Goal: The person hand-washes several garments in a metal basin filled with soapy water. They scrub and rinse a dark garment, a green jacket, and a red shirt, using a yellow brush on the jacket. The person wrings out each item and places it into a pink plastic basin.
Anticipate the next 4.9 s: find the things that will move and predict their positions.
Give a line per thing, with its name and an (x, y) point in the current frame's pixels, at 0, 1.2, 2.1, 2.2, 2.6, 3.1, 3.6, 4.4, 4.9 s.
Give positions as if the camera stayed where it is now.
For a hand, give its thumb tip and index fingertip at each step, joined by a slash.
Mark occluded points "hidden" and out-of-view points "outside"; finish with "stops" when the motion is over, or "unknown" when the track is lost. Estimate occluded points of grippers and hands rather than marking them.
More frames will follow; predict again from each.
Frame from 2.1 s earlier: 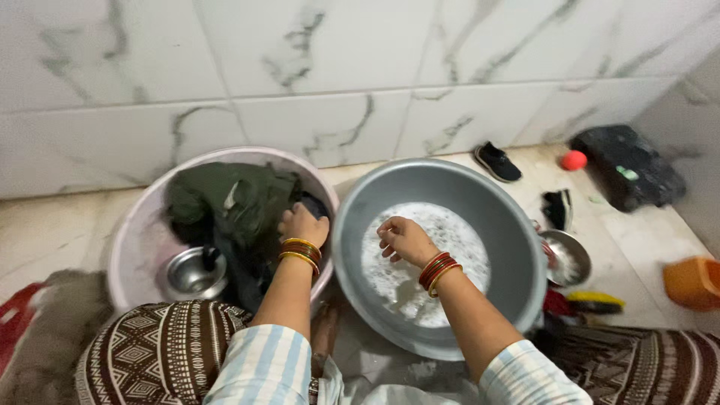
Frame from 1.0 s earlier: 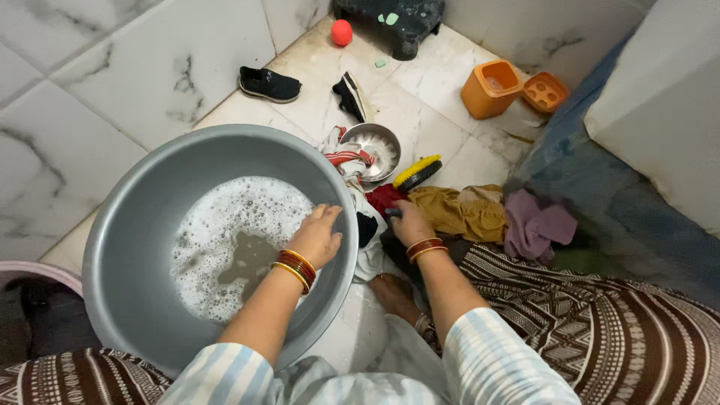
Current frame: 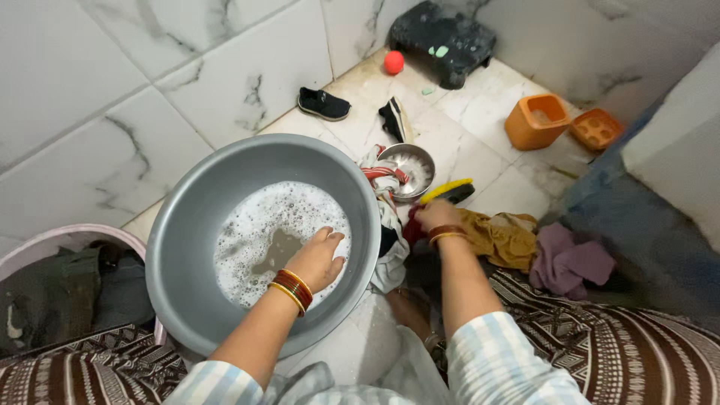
red shirt with number 96: (415, 225) (261, 276) (260, 273) (276, 275) (269, 279) (257, 294) (243, 255) (239, 303) (238, 268)
small black sock: (387, 240) (399, 243) (336, 163) (288, 215) stops
left hand: (340, 260)/(341, 235) (305, 253)/(303, 228) (305, 239)/(300, 216) (268, 250)/(257, 236) (259, 302)/(254, 296) (263, 288)/(263, 272) (191, 223)/(190, 220) (214, 236)/(223, 231) (194, 221)/(207, 227)
right hand: (419, 213)/(425, 214) (392, 206)/(396, 206) (344, 187)/(359, 142) (323, 222)/(326, 187) (303, 287)/(300, 277) (262, 263)/(267, 271) (278, 202)/(282, 208) (213, 241)/(199, 232) (284, 255)/(286, 243)

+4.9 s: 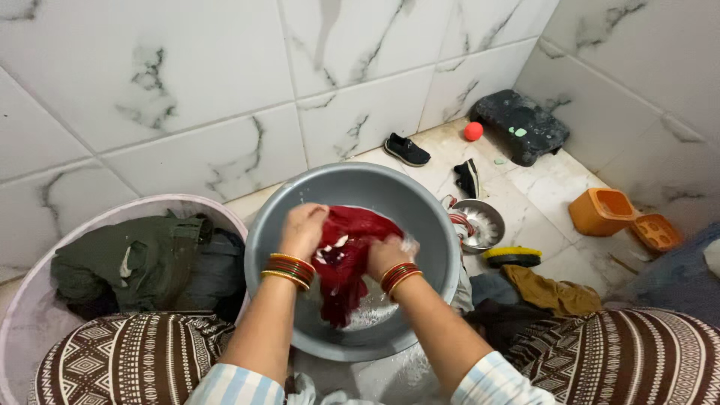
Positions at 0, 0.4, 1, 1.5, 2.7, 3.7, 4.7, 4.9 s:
red shirt with number 96: (347, 253) (351, 252) (371, 283) (377, 253) (358, 223) (355, 254) (357, 241) (353, 234)
left hand: (326, 204)/(330, 213) (339, 198)/(352, 210) (380, 260)/(373, 231) (364, 231)/(369, 229) (350, 232)/(356, 238) (326, 223)/(342, 219) (354, 230)/(359, 235) (336, 209)/(347, 212)
right hand: (371, 258)/(374, 248) (359, 229)/(354, 233) (355, 264)/(363, 252) (354, 246)/(360, 239) (360, 203)/(364, 181) (393, 215)/(405, 206) (373, 201)/(368, 198) (369, 205)/(365, 201)

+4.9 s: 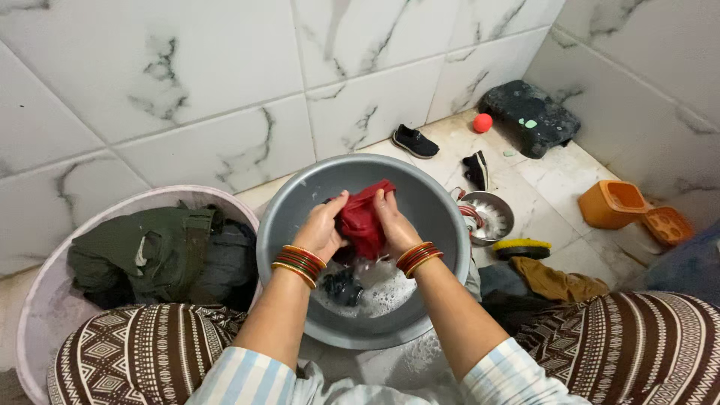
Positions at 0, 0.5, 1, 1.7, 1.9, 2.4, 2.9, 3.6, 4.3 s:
red shirt with number 96: (362, 220) (355, 223) (379, 243) (365, 268) (385, 272) (394, 263) (379, 241) (359, 248) (390, 278)
left hand: (346, 195)/(357, 198) (333, 261)/(321, 256) (343, 216)/(341, 198) (351, 248)/(344, 233) (354, 259)/(343, 250) (352, 262)/(340, 254) (344, 277)/(335, 269) (310, 238)/(307, 224) (323, 259)/(328, 257)
right hand: (378, 192)/(374, 189) (418, 168)/(415, 161) (449, 180)/(467, 172) (359, 264)/(360, 240) (371, 260)/(369, 249) (377, 248)/(373, 231) (382, 274)/(382, 246) (417, 238)/(416, 233) (409, 268)/(406, 262)

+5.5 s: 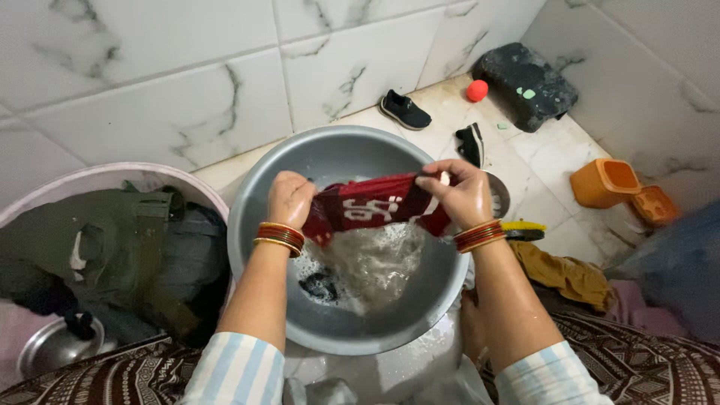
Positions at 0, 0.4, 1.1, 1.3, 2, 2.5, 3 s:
red shirt with number 96: (371, 207) (359, 244) (369, 224) (364, 239) (380, 218) (334, 202) (351, 184)
left hand: (314, 188)/(309, 193) (292, 205)/(289, 211) (340, 249)/(331, 241) (331, 255)/(325, 252) (378, 207)/(382, 215) (297, 190)/(296, 192) (369, 204)/(356, 153)
right hand: (420, 183)/(425, 175) (386, 194)/(403, 167) (362, 242)/(358, 213) (372, 245)/(364, 222) (353, 231)/(368, 200) (354, 227)/(350, 213) (362, 148)/(350, 148)

